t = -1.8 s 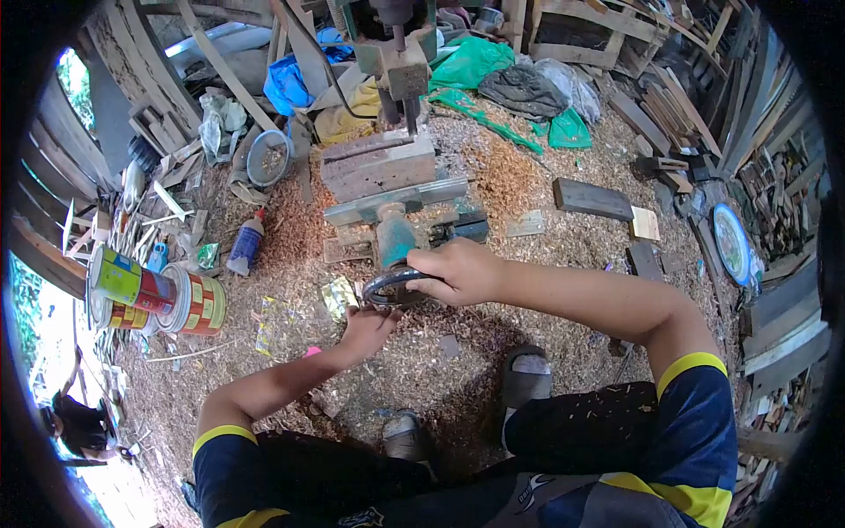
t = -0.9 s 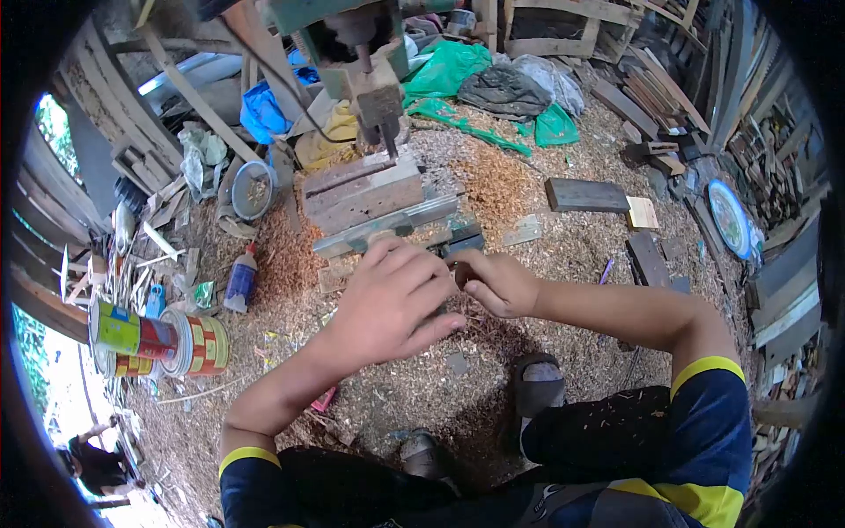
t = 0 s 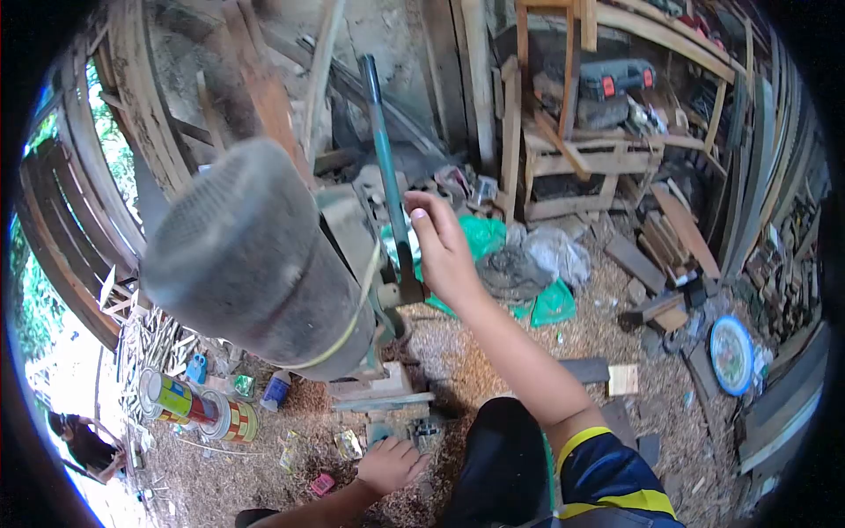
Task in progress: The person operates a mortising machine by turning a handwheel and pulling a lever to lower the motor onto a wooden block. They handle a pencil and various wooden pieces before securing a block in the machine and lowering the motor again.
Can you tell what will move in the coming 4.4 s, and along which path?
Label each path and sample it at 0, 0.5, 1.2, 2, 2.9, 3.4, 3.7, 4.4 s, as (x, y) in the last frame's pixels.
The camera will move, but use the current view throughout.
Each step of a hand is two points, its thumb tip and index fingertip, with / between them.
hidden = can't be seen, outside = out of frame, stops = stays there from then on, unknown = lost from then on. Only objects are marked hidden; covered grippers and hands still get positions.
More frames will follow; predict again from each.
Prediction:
green lever with black grip: (388, 172) (367, 122) (356, 123) (349, 253) (292, 448) outside (376, 496) (399, 503)
grey mortiser motor head: (264, 264) (264, 264) (270, 270) (263, 306) (244, 377) (282, 365) (311, 332) (313, 327)
left hand: (428, 463)/(411, 462) (423, 447)/(406, 459) (413, 443)/(401, 456) (414, 446)/(401, 458) (411, 445)/(399, 459) (410, 446)/(398, 460) (409, 448)/(398, 462) (413, 457)/(399, 467)
right hand: (415, 213)/(409, 200) (391, 116)/(370, 130) (358, 17)/(325, 91) outside/(290, 60) (473, 421)/(316, 378) outside outside outside

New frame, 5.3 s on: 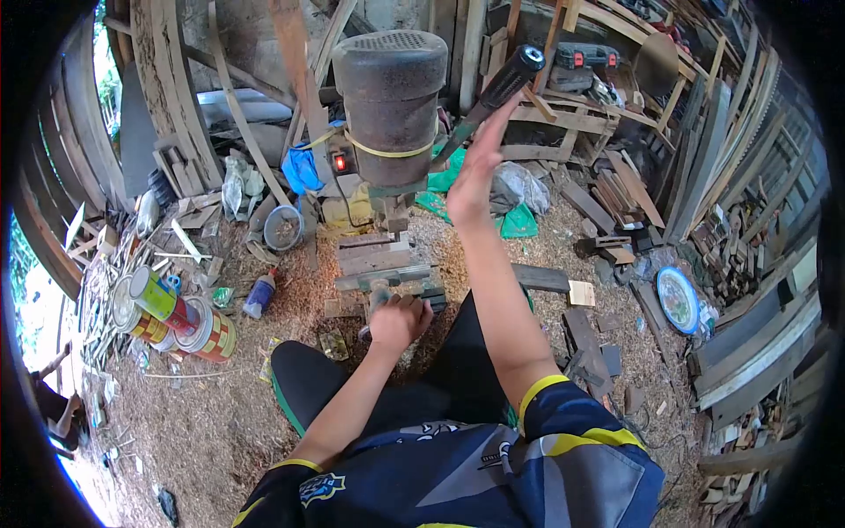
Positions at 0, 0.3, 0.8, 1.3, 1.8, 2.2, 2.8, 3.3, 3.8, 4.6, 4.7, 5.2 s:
black metal handwheel: (397, 317) (399, 317) (394, 316) (397, 316) (394, 315) (394, 313) (390, 322) (387, 331) stops
green lever with black grip: (482, 110) (455, 69) (458, 96) (453, 106) hidden hidden hidden hidden hidden hidden hidden hidden
grey mortiser motor head: (391, 106) (389, 103) (395, 101) (393, 127) (393, 127) (393, 127) (393, 127) hidden hidden hidden hidden hidden
left hand: (425, 304)/(413, 316) (427, 305)/(414, 314) (425, 304)/(414, 313) (427, 304)/(414, 312) (418, 305)/(411, 312) (400, 305)/(397, 314) (404, 307)/(400, 316) (370, 380)/(373, 362) (371, 360)/(364, 339) (382, 357)/(385, 339) (384, 356)/(386, 338) (385, 355)/(392, 339)
right hand: (507, 158)/(518, 89) (473, 93)/(466, 50) (465, 121)/(450, 109) (435, 90)/(435, 93) (463, 257)/(453, 257) (422, 311)/(407, 315) (422, 325)/(406, 318) (416, 334)/(418, 319) (393, 356)/(410, 332) stops

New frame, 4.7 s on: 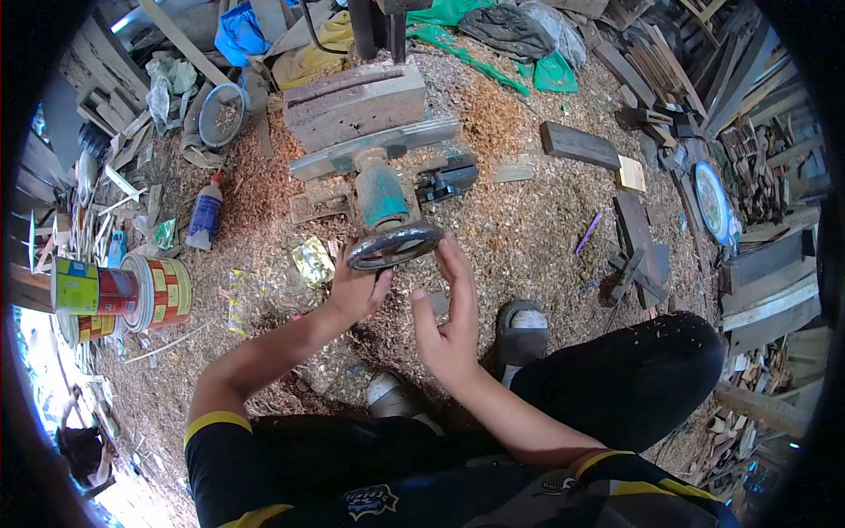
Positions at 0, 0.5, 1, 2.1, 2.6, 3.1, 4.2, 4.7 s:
right hand: (422, 293)/(444, 244) (426, 291)/(443, 244) (425, 291)/(441, 245) (426, 289)/(440, 244) (431, 293)/(442, 249) (436, 294)/(448, 251) (444, 300)/(451, 266) (442, 307)/(443, 277)

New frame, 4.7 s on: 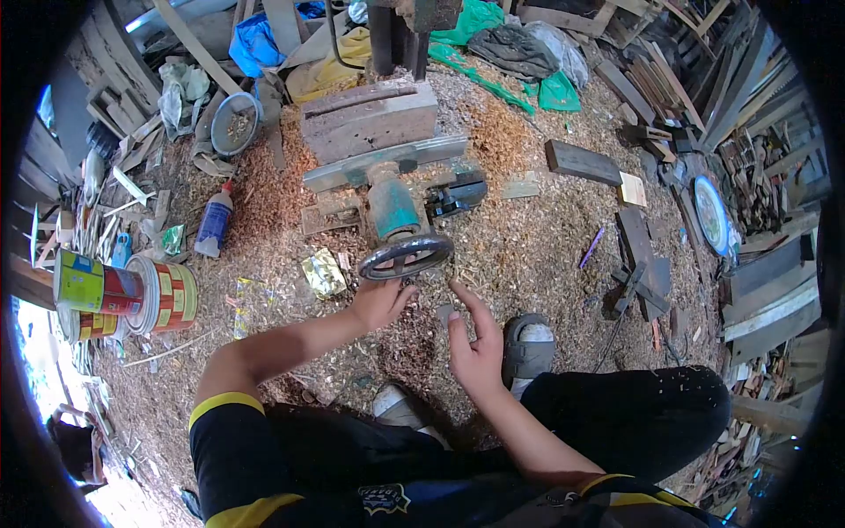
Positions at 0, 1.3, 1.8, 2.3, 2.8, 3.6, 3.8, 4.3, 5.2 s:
black metal handwheel: (405, 256) (409, 250) (370, 287) (409, 251) (531, 184) (449, 206) (453, 207) (445, 209) (426, 206)
left hand: (413, 292)/(404, 259) (377, 290)/(372, 264) (331, 298)/(353, 265) (474, 309)/(458, 273) (594, 178)/(536, 181) (488, 188)/(474, 207) (499, 187)/(480, 207) (491, 183)/(476, 209) (449, 168)/(444, 207)
right hand: (454, 316)/(456, 287) (464, 341)/(457, 313) (804, 355)/(778, 273) (645, 296)/(589, 193) outside unknown

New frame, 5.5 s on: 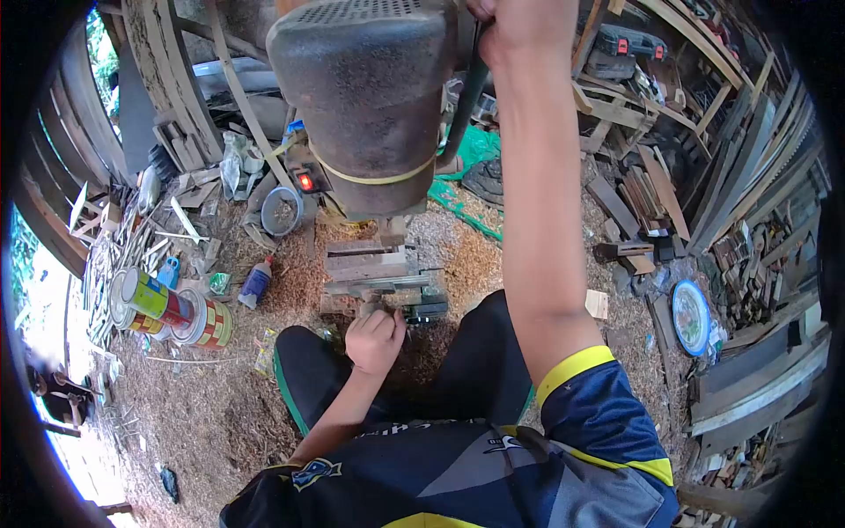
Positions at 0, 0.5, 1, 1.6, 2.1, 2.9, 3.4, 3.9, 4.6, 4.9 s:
green lever with black grip: (469, 92) (469, 209) (480, 280) (409, 289) (427, 277) (419, 301) (428, 331) (430, 406) (486, 519) (503, 461)
grey mortiser motor head: (370, 103) (373, 123) (370, 124) (387, 135) (439, 127) (462, 137) (407, 133) (378, 140) (352, 223) (356, 258)
left hand: (398, 314)/(388, 333) (398, 313)/(388, 332) (400, 316)/(393, 331) (397, 324)/(385, 333) (392, 330)/(378, 334) (388, 331)/(379, 334) (386, 331)/(377, 334) (384, 327)/(377, 332) (389, 330)/(377, 335) (392, 335)/(381, 335)
right hand: outside (660, 304)/(540, 244) (529, 430)/(491, 390) (410, 347)/(452, 383) (479, 319)/(485, 265) (456, 342)/(470, 290) (457, 329)/(472, 282) (535, 441)/(484, 438) (575, 363)/(518, 378) (575, 275)/(529, 317)

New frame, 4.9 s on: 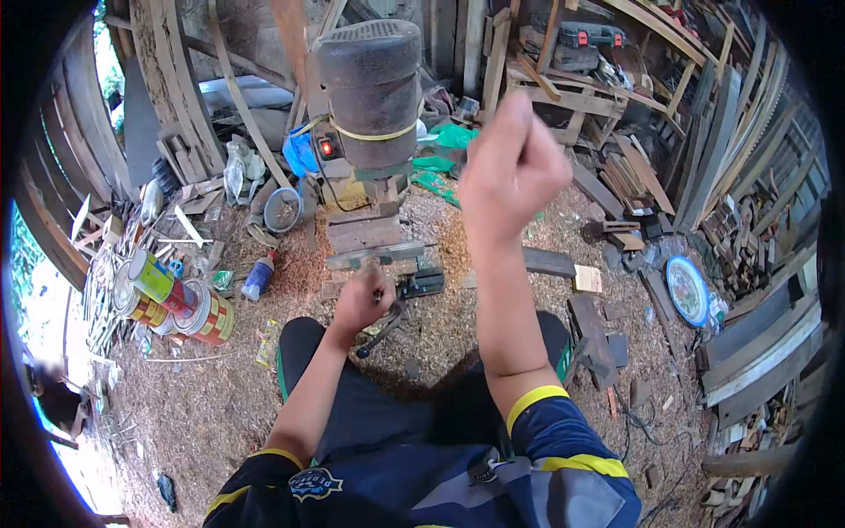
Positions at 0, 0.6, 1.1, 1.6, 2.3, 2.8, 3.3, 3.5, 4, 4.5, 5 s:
green lever with black grip: (475, 161) (473, 153) (462, 122) (460, 218) (459, 234) (452, 249) stops
grey mortiser motor head: (371, 92) (367, 85) (359, 70) (374, 88) (386, 103) (398, 115) (388, 112) (384, 114) (390, 116) (382, 112) (372, 116)
right hand: (507, 97)/(491, 151) (528, 129)/(508, 185) (520, 59)/(499, 129) (489, 273)/(496, 312) (450, 268)/(468, 284) (447, 286)/(458, 294) (449, 292)/(461, 311) (450, 298)/(461, 320) (446, 299)/(452, 308) (448, 297)/(453, 312) (494, 324)/(464, 311)

